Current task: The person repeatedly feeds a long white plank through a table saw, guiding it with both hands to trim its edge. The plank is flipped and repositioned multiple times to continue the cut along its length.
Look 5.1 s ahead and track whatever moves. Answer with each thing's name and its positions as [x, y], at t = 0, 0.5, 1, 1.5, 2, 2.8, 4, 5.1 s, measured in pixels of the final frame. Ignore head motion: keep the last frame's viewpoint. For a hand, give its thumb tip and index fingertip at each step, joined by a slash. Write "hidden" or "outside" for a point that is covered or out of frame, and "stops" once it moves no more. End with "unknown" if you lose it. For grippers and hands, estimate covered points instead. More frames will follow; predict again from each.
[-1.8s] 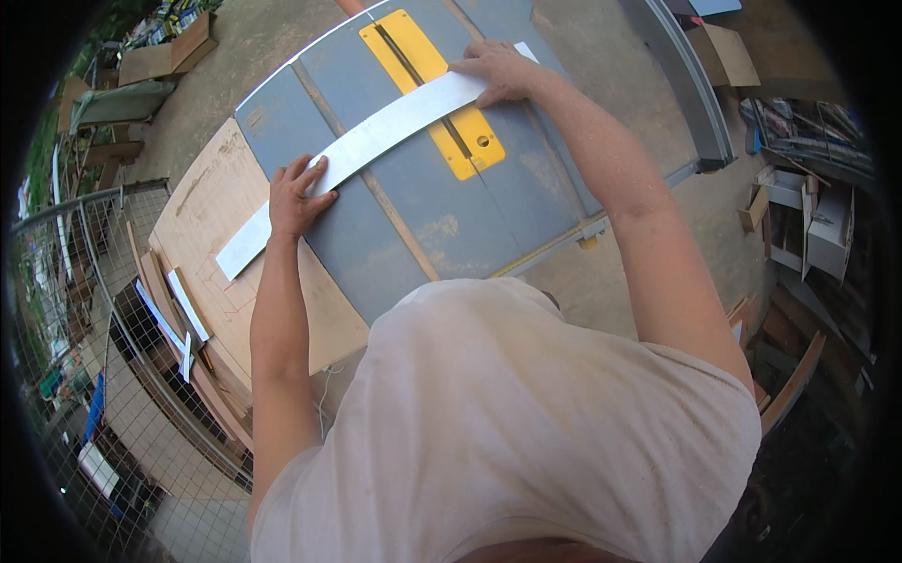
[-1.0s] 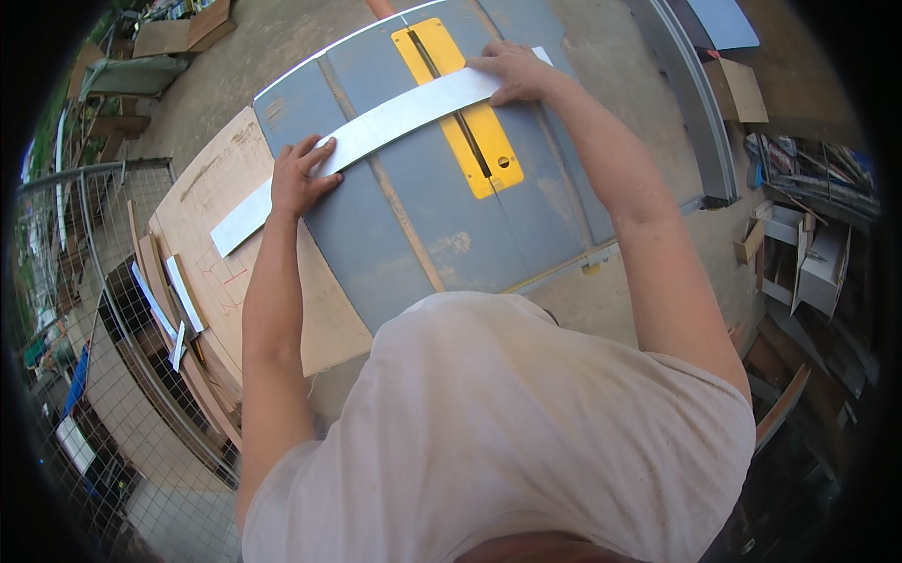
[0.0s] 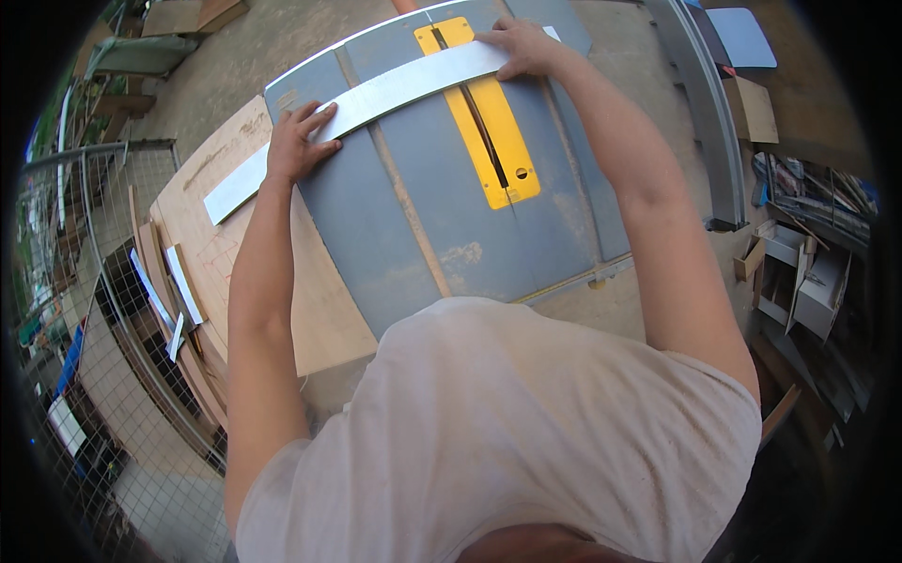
long white plank: [383, 93] [386, 85] [431, 162] [444, 197] [442, 200] [457, 219] [443, 223] [444, 205]
left hand: [334, 144]/[335, 105] [330, 136]/[336, 108] [376, 220]/[377, 181] [374, 249]/[379, 212] [374, 253]/[378, 214] [368, 258]/[373, 247] [378, 273]/[372, 224] [367, 258]/[357, 224]
right hand: [503, 74]/[477, 36] [509, 53]/[489, 44] [567, 129]/[544, 110] [569, 177]/[544, 150] [568, 180]/[543, 152] [573, 200]/[569, 186] [570, 199]/[542, 155] [554, 187]/[531, 145]

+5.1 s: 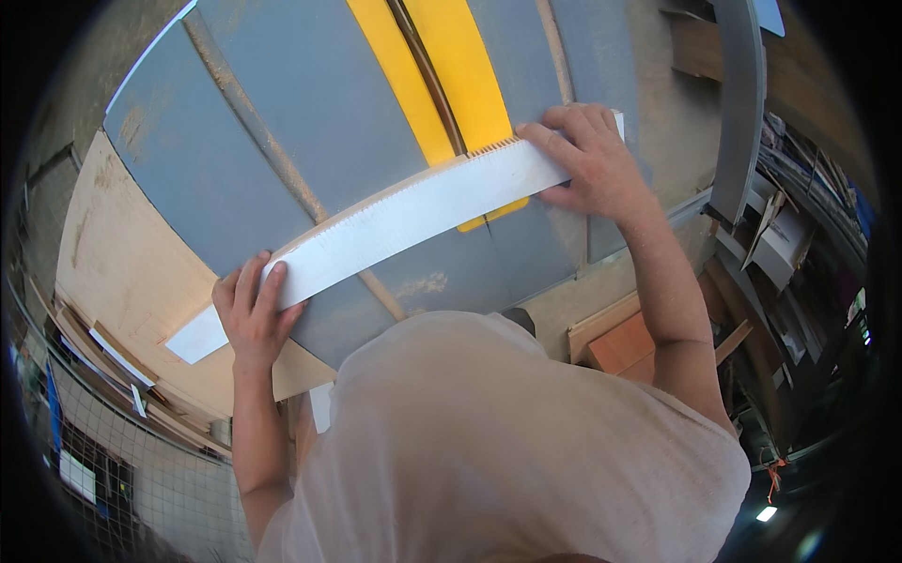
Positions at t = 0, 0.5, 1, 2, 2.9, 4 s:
long white plank: [392, 224] [392, 219] [387, 219] [348, 185] [342, 175] [333, 152]
left hand: [303, 296]/[278, 263] [294, 300]/[281, 263] [297, 294]/[283, 259] [291, 247]/[272, 219] [283, 240]/[263, 208] [275, 225]/[255, 192]
right hand: [543, 180]/[521, 130] [540, 177]/[520, 124] [539, 172]/[522, 127] [530, 137]/[507, 83] [526, 130]/[499, 67] [523, 106]/[496, 47]

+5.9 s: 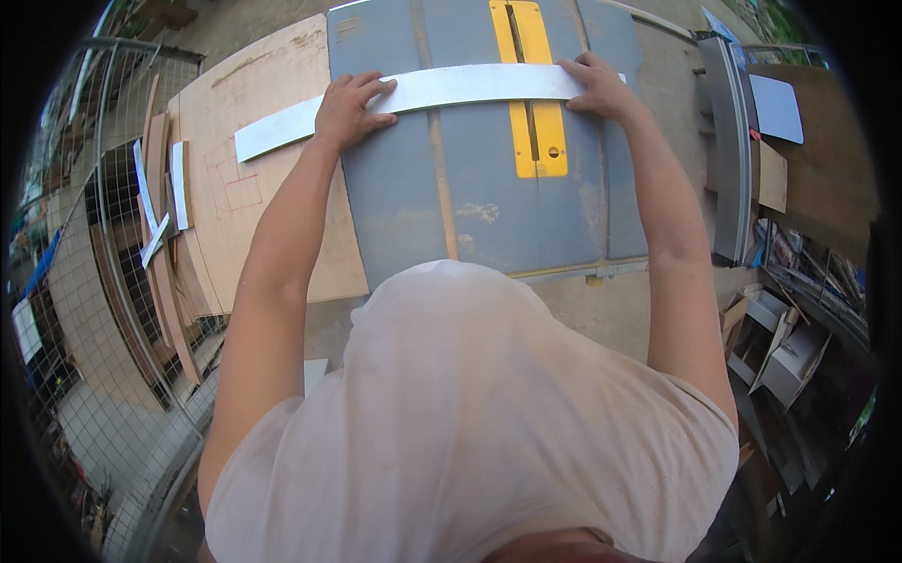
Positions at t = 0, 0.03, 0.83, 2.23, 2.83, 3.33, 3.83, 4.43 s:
long white plank: [443, 86] [442, 84] [436, 53] [460, 168] [471, 173] [475, 171] [466, 178] [470, 186]
left hand: [389, 117]/[390, 83] [389, 116]/[390, 82] [384, 80]/[386, 50] [395, 190]/[404, 178] [397, 197]/[408, 174] [404, 202]/[410, 164] [392, 210]/[401, 166] [388, 223]/[392, 176]
right hand: [573, 102]/[561, 61] [573, 101]/[561, 60] [568, 66]/[556, 28] [609, 174]/[599, 164] [610, 184]/[593, 158] [602, 191]/[592, 150] [583, 193]/[575, 150] [583, 199]/[570, 153]

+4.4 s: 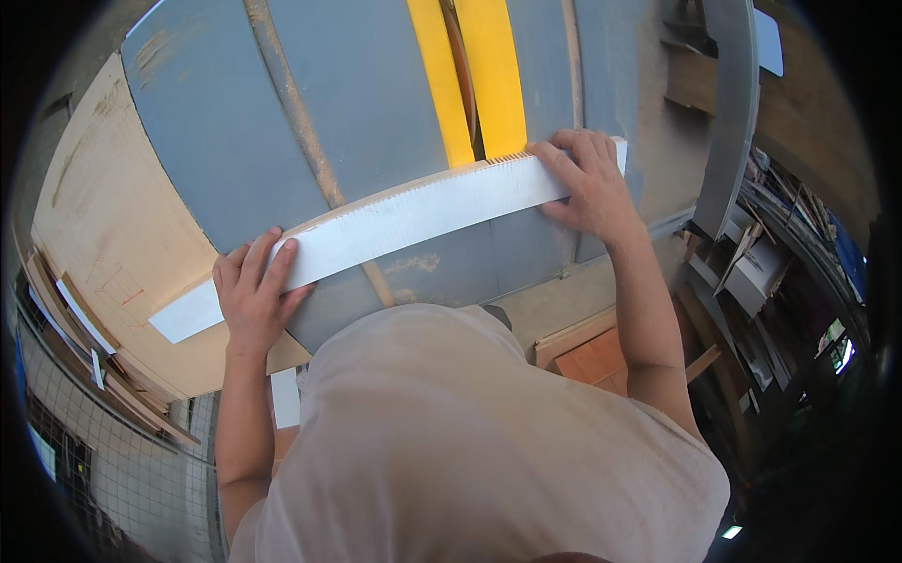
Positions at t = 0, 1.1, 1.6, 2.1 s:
long white plank: [395, 221] [388, 189] [384, 179] [367, 147]
left hand: [306, 285]/[289, 239] [291, 264]/[283, 220] [288, 254]/[279, 212] [277, 218]/[271, 178]
right hand: [547, 198]/[531, 146] [539, 168]/[526, 116] [538, 158]/[525, 107] [529, 135]/[514, 75]

